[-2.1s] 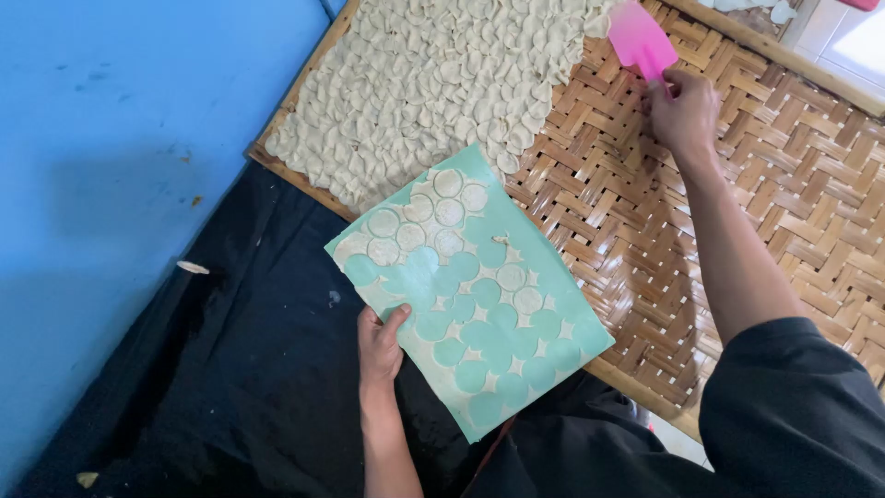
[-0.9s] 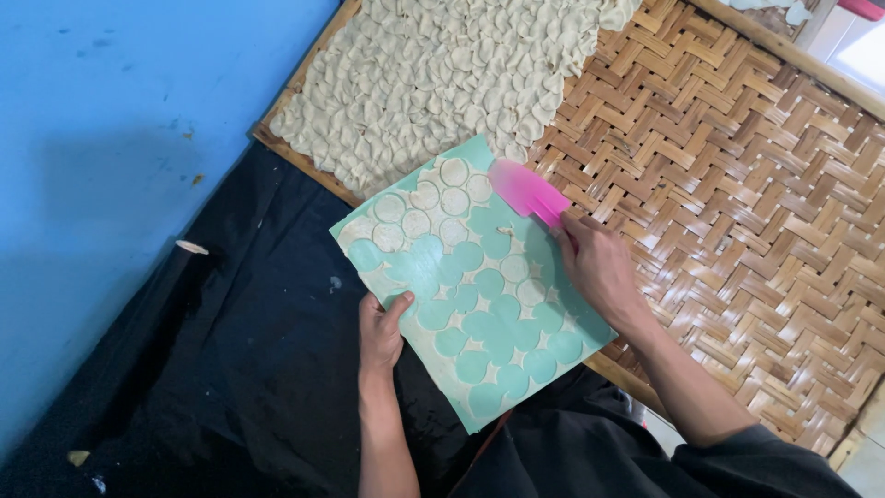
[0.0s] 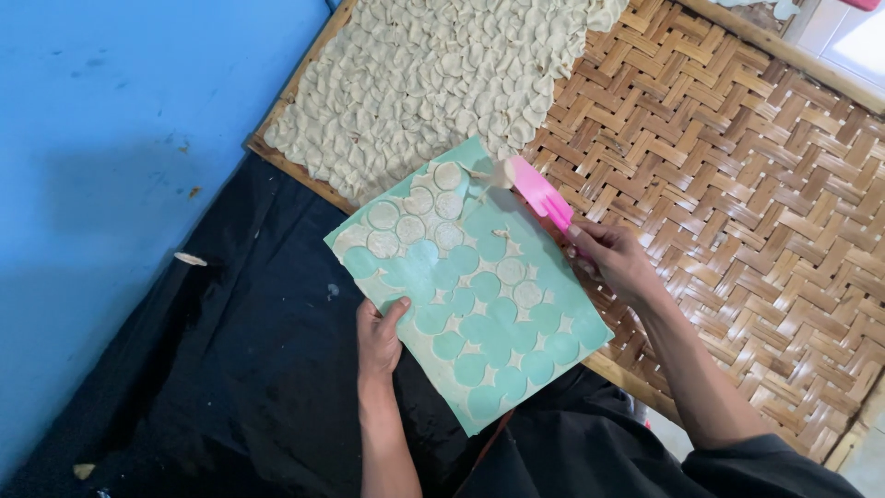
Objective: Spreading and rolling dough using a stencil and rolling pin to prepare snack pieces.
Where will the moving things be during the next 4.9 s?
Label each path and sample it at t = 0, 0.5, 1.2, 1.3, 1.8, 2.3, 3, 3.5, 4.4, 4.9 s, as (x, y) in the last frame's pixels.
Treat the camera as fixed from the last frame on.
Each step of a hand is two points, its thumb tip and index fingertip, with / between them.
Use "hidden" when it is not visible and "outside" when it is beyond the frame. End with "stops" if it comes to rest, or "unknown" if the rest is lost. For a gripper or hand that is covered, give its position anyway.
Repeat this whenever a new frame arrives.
pink plastic spatula: (545, 198) (573, 188) (557, 200) (558, 203) (567, 192) (624, 75) (646, 57) (526, 209) (501, 213) (522, 198)
round dough piece: (503, 173) (534, 158) (514, 177) (514, 181) (532, 164) (590, 43) (594, 38) hidden hidden hidden
round dough piece: (448, 205) (448, 205) (448, 205) (448, 205) (448, 205) (448, 205) (448, 205) (448, 205) (449, 206) (477, 183)
right hand: (572, 231)/(559, 227) (604, 225)/(588, 225) (598, 240)/(582, 244) (600, 243)/(582, 244) (593, 230)/(579, 229) (636, 111)/(632, 109) (657, 95)/(669, 82) (557, 242)/(562, 225) (535, 237)/(532, 218) (554, 229)/(544, 223)

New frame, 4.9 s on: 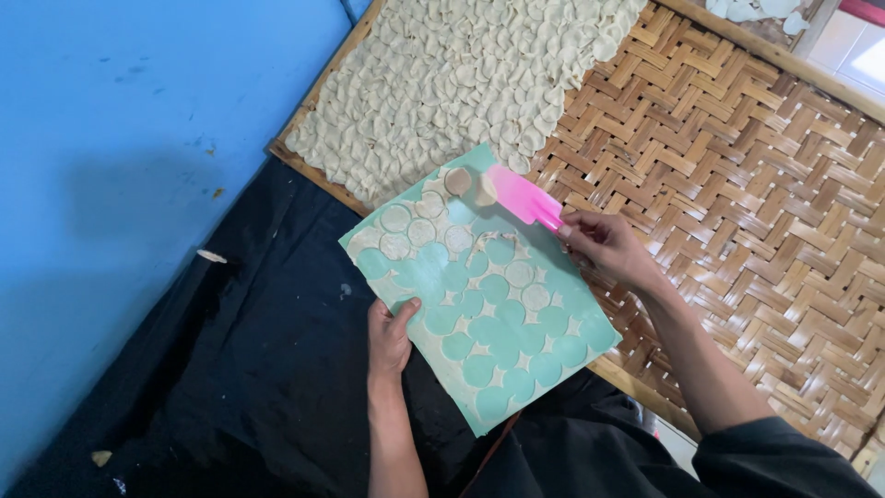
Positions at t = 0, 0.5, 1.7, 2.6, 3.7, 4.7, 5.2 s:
pink plastic spatula: (531, 202) (628, 92) (516, 233) (504, 222) (607, 134) (593, 138) (515, 187)
round dough piece: (487, 187) (593, 60) hidden hidden hidden hidden hidden
round dough piece: (458, 239) (458, 239) (458, 239) (456, 237) (557, 117) hidden hidden
right hand: (562, 233)/(553, 228) (638, 129)/(638, 127) (553, 261)/(555, 245) (548, 231)/(542, 215) (635, 167)/(634, 167) (622, 177)/(622, 158) (545, 218)/(546, 202)

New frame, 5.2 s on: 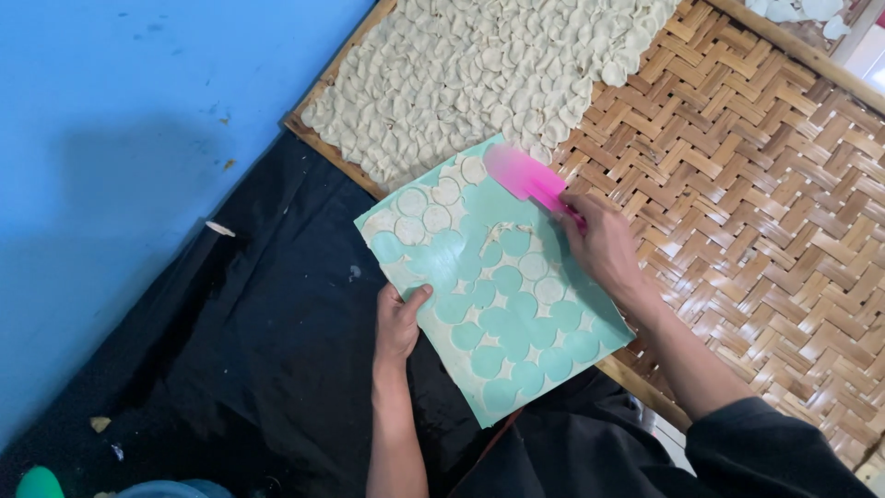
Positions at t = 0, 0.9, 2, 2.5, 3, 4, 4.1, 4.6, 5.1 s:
pink plastic spatula: (532, 178) (599, 145) (510, 213) (495, 218) (485, 226) (629, 134) (631, 135) (630, 139) (470, 230)
round dough piece: (474, 169) (563, 117) hidden hidden hidden hidden hidden hidden hidden
round dough piece: (437, 219) (437, 219) (437, 219) (437, 219) (433, 221) (593, 104) (590, 105) hidden hidden
right hand: (561, 213)/(564, 196) (616, 189)/(618, 182) (547, 247)/(548, 229) (526, 251)/(529, 236) (522, 255)/(519, 236) (641, 172)/(651, 162) (643, 171)/(653, 162) (643, 187)/(654, 175) (508, 264)/(505, 244)

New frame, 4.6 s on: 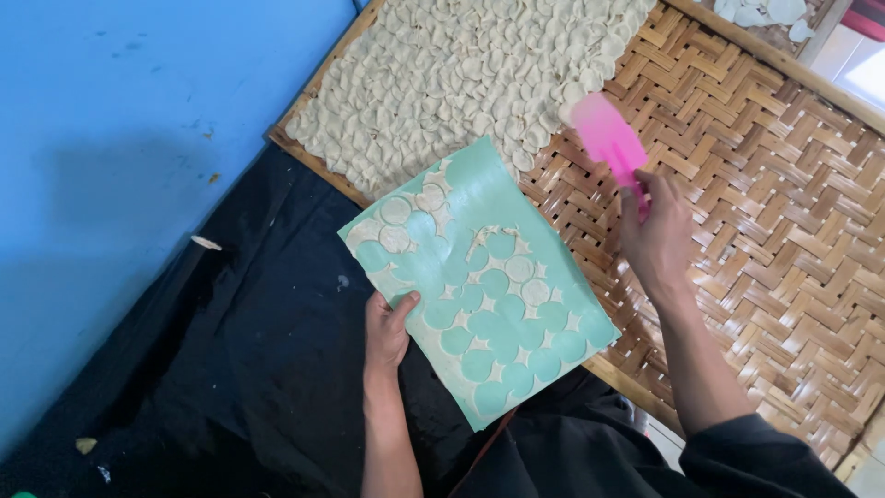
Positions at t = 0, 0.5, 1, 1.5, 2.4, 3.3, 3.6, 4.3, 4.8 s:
pink plastic spatula: (614, 142) (459, 236) (457, 232) (441, 236) (598, 151) (481, 211) (457, 209) (453, 211) (443, 218)
round dough piece: (394, 238) (394, 238) (394, 238) (389, 237) (563, 121) hidden hidden hidden hidden
right hand: (628, 190)/(638, 178) (496, 268)/(494, 249) (490, 260)/(491, 247) (480, 258)/(480, 242) (615, 189)/(625, 182) (517, 247)/(521, 229) (491, 247)/(490, 230) (487, 246)/(488, 231) (477, 249)/(477, 233)

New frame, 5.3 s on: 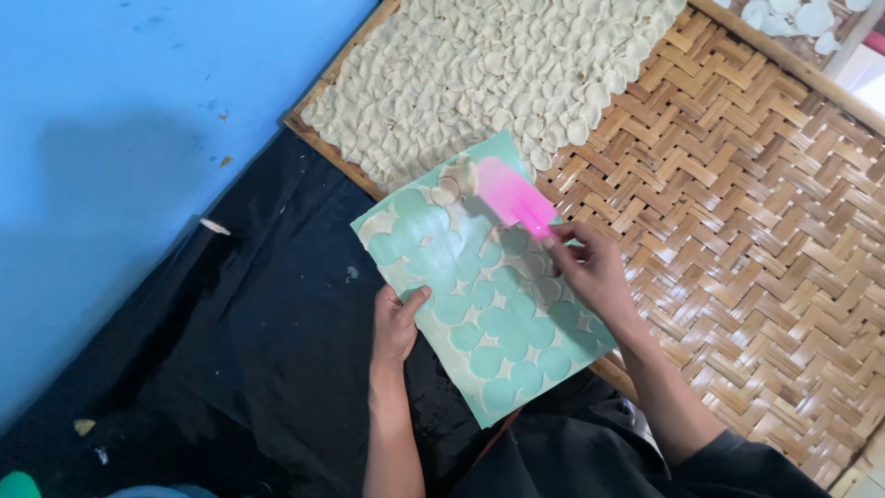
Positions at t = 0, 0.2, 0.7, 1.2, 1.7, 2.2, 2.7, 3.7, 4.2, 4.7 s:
pink plastic spatula: (519, 199) (615, 174) (639, 168) (636, 160) (509, 194) (506, 198) (504, 201) (492, 211) (518, 210) (556, 198)
round dough piece: (467, 176) (577, 141) (594, 138) hidden hidden hidden hidden hidden hidden hidden
round dough piece: (444, 192) (444, 192) (444, 192) (444, 192) (444, 192) (444, 192) (444, 192) (441, 198) (479, 190) (498, 198)
right hand: (545, 244)/(544, 237) (626, 217)/(634, 211) (647, 202)/(658, 199) (646, 205)/(659, 199) (539, 235)/(545, 221) (536, 233)/(541, 221) (536, 238)/(539, 225) (524, 243)/(526, 233) (551, 246)/(544, 251) (584, 229)/(591, 218)

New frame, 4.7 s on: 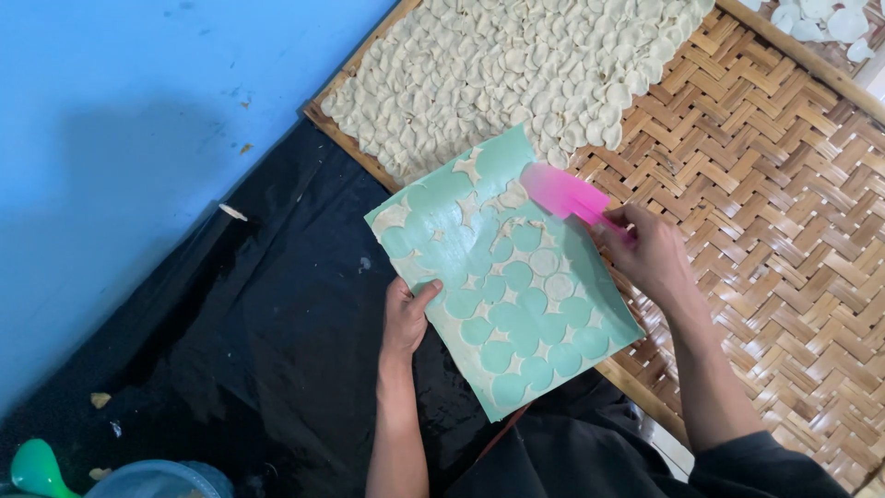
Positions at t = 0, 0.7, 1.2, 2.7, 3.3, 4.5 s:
mint green plastic sheet: (503, 271) (503, 269) (502, 271) (500, 274) (502, 276) (360, 308)
pink plastic spatula: (573, 196) (543, 214) (530, 233) (665, 156) (674, 144) (474, 277)
round dough piece: (513, 195) (513, 195) (513, 195) (626, 124) (627, 116) hidden
left hand: (438, 283)/(440, 264) (438, 282)/(442, 268) (438, 283)/(442, 266) (437, 283)/(441, 266) (439, 286)/(442, 268) (318, 360)/(299, 337)
right hand: (599, 229)/(607, 218) (571, 252)/(578, 241) (565, 271)/(565, 254) (667, 201)/(677, 194) (681, 182)/(694, 176) (512, 305)/(511, 285)

